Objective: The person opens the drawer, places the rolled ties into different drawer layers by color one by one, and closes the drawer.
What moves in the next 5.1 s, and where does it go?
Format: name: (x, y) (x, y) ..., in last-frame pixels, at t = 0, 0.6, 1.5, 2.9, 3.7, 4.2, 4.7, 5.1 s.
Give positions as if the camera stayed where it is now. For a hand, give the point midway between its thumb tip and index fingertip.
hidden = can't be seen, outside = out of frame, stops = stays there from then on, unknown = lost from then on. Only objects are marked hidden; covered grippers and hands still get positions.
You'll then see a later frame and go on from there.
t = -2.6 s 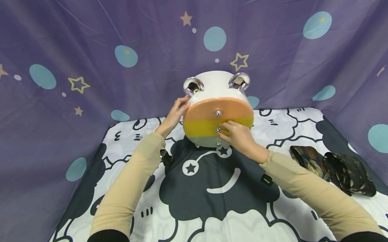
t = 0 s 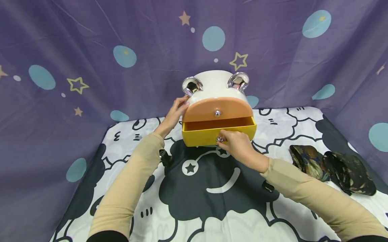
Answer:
yellow drawer with silver knob: (218, 134) (219, 135) (220, 139) (221, 145) (220, 146) (222, 149) stops
right hand: (214, 141) (215, 144) (216, 150) (216, 158) (216, 160) (217, 164) stops

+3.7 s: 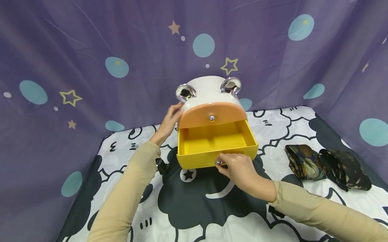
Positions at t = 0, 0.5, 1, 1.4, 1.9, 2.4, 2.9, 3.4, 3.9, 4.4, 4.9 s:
right hand: (213, 165) (214, 168) (214, 169) (214, 170) (214, 168) (217, 170) (229, 174) (245, 172) (261, 169) (273, 163) (284, 157)

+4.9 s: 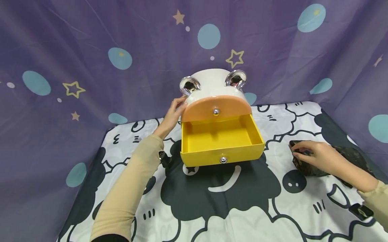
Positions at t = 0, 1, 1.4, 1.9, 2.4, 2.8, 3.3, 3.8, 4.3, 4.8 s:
right hand: (289, 153) (303, 147) (306, 146) (308, 149) (304, 149) (302, 149) (298, 152) stops

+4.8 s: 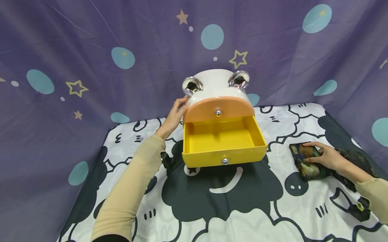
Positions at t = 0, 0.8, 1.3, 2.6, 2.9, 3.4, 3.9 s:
folded multicolored floral tie: (309, 161) (310, 158) (309, 153) (307, 137) (303, 131) (289, 122) (265, 118)
right hand: (298, 153) (300, 147) (301, 141) (295, 125) (291, 120) (278, 112) (254, 109)

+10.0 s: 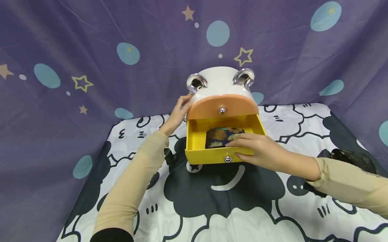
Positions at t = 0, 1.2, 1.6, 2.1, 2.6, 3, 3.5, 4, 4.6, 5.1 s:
yellow drawer with silver knob: (227, 149) (227, 149) (228, 149) (228, 148) (226, 140) (225, 134) (224, 130) (222, 127) stops
right hand: (228, 152) (225, 162) (223, 162) (222, 160) (221, 151) (221, 144) (219, 137) (218, 132) stops

